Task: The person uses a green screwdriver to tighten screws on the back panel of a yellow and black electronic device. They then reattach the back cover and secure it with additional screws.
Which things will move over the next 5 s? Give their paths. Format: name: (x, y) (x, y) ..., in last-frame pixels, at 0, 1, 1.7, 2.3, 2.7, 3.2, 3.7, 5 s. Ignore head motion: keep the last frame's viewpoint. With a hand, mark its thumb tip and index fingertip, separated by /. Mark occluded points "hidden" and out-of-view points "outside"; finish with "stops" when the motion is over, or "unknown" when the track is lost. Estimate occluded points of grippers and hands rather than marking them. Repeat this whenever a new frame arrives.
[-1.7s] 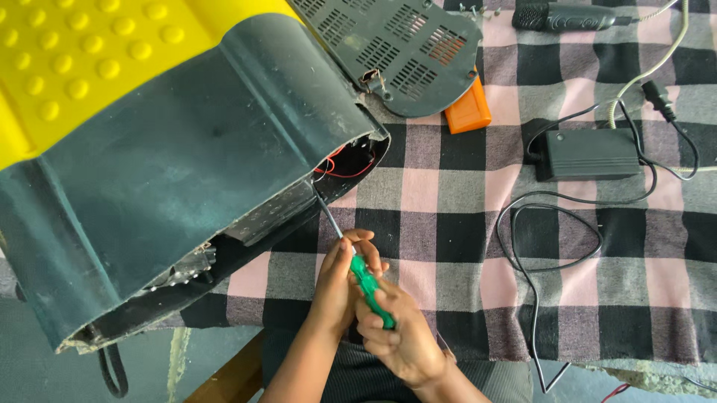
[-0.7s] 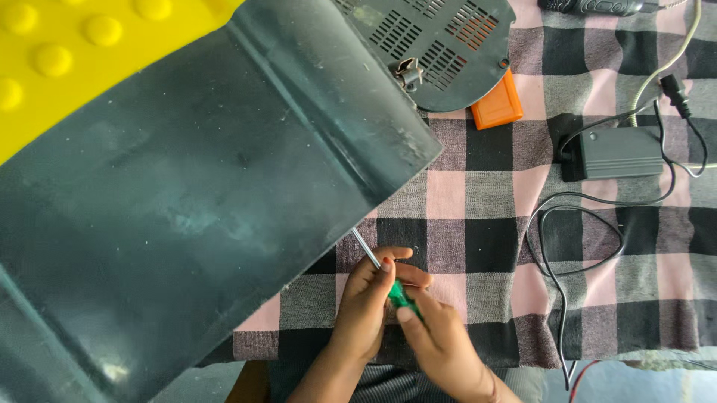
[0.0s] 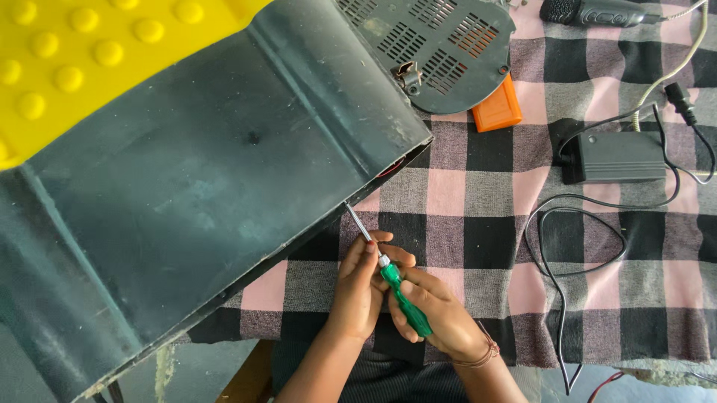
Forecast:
green-handled screwdriver: (388, 269) (388, 271) (407, 265) (444, 247) (444, 242) (443, 233) (450, 226) (494, 237)
left hand: (370, 244)/(388, 237) (375, 247)/(393, 249) (394, 249)/(416, 240) (437, 230)/(443, 219) (437, 228)/(444, 215) (436, 219)/(439, 203) (426, 223)/(434, 212) (424, 195)/(389, 157)
right hand: (407, 282)/(388, 287) (404, 289)/(383, 293) (413, 298)/(400, 274) (451, 310)/(475, 287) (454, 310)/(489, 304) (456, 294)/(484, 289) (467, 285)/(493, 280) (549, 290)/(561, 277)

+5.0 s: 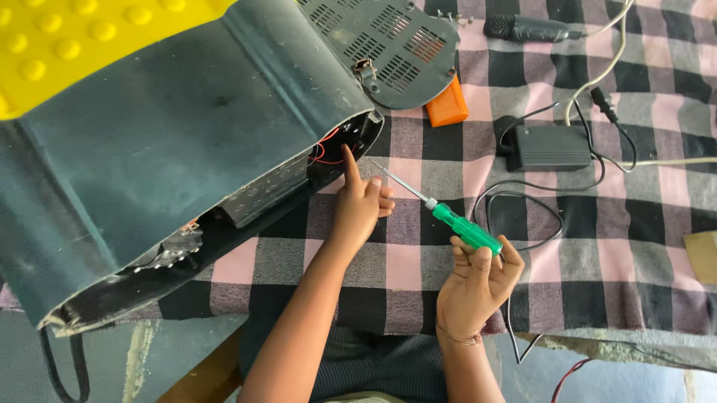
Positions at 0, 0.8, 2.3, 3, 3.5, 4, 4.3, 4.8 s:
left hand: (377, 180)/(344, 148) (376, 187)/(361, 156) (357, 182)/(336, 153) (358, 183)/(360, 173) (356, 180)/(350, 161) (361, 186)/(360, 173) (363, 186)/(363, 177) (365, 182)/(363, 180)

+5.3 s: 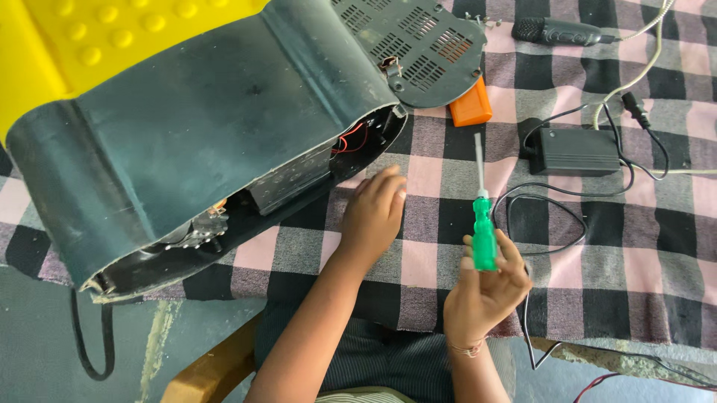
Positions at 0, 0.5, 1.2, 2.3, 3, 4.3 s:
green-handled screwdriver: (482, 205) (452, 199) (468, 213) (453, 211) stops
thin black adapter cable: (541, 216) (541, 216) (541, 216) (541, 216) outside (548, 153)
left hand: (403, 189)/(403, 179) (423, 230)/(445, 195) (429, 241)/(447, 206) (440, 251)/(449, 208) (440, 246)/(447, 205) (171, 328)/(83, 337)
right hand: (466, 258)/(502, 259) (428, 252)/(438, 235) (432, 248)/(441, 228) (516, 270)/(548, 252) outside (439, 188)/(440, 158)

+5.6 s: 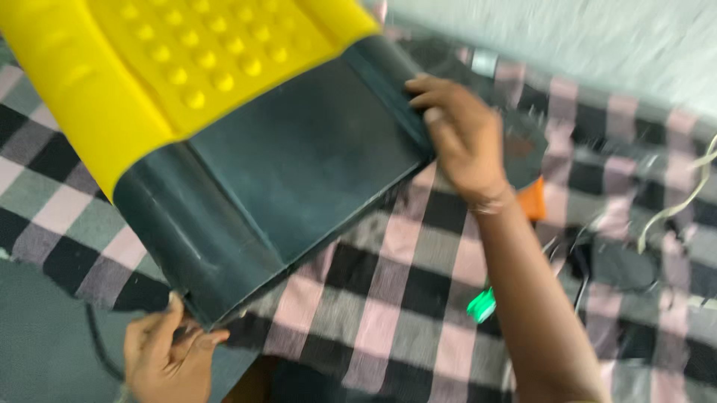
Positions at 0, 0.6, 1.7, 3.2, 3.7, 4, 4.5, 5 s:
yellow and black device: (247, 123) (275, 132) (288, 100) stops
dark vented cover panel: (493, 112) (479, 142) (558, 388) (371, 207) (369, 202) (363, 201) (364, 198) (378, 218)
left hand: (209, 324)/(181, 297) (218, 325)/(184, 297) (355, 358)/(334, 322) (266, 300)/(202, 276) (262, 287)/(219, 265) (290, 285)/(215, 289) (285, 292)/(188, 295) (310, 308)/(238, 298)
right hand: (450, 125)/(439, 109) (512, 211)/(516, 191) outside (430, 174)/(478, 145) (414, 176)/(472, 141) (385, 208)/(469, 149) (392, 202)/(476, 155) (533, 194)/(510, 164)

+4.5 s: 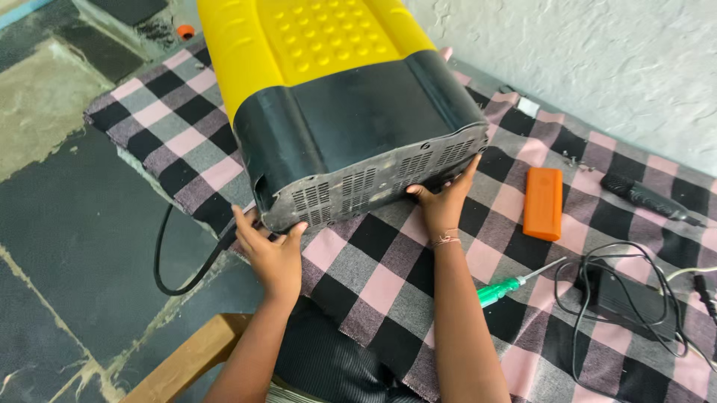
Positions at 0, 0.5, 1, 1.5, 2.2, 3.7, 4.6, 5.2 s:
dark vented cover panel: (383, 180) (393, 202) (393, 200) (400, 206) (390, 201) (431, 217) (430, 230) (423, 190)
left hand: (305, 227)/(238, 210) (321, 250)/(269, 232) (320, 256)/(272, 232) (300, 253)/(298, 250) (282, 244)/(276, 237) (316, 253)/(312, 251) (313, 257)/(314, 253) (314, 227)/(309, 227)
right hand: (405, 188)/(480, 156) (530, 197)/(514, 172) (527, 183)/(504, 195) (527, 183)/(506, 194) (482, 170)/(499, 159) (533, 192)/(530, 177) (525, 203)/(512, 177) (499, 177)/(527, 165)

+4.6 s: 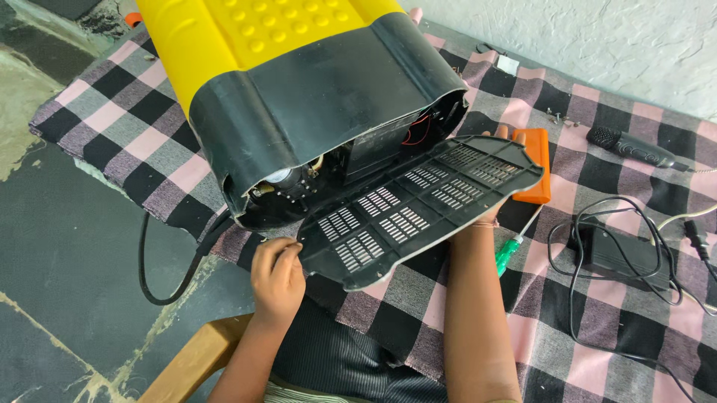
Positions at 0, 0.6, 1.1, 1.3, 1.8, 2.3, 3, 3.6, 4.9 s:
dark vented cover panel: (417, 206) (405, 164) (399, 151) (383, 159) (366, 164) (365, 158) (365, 158) (360, 160) (355, 165)
left hand: (296, 249)/(296, 244) (292, 216)/(288, 217) (296, 221)/(285, 211) (280, 230)/(271, 225) (259, 229)/(244, 227) (256, 224)/(239, 228) (269, 214)/(231, 191) (265, 209)/(230, 194) (273, 215)/(215, 199)
right hand: (514, 167)/(499, 140) (485, 142)/(514, 126) (456, 146)/(494, 122) (453, 146)/(487, 123) (419, 154)/(468, 120) (415, 153)/(466, 118) (419, 151)/(463, 120) (414, 153)/(457, 123) (409, 169)/(438, 137)

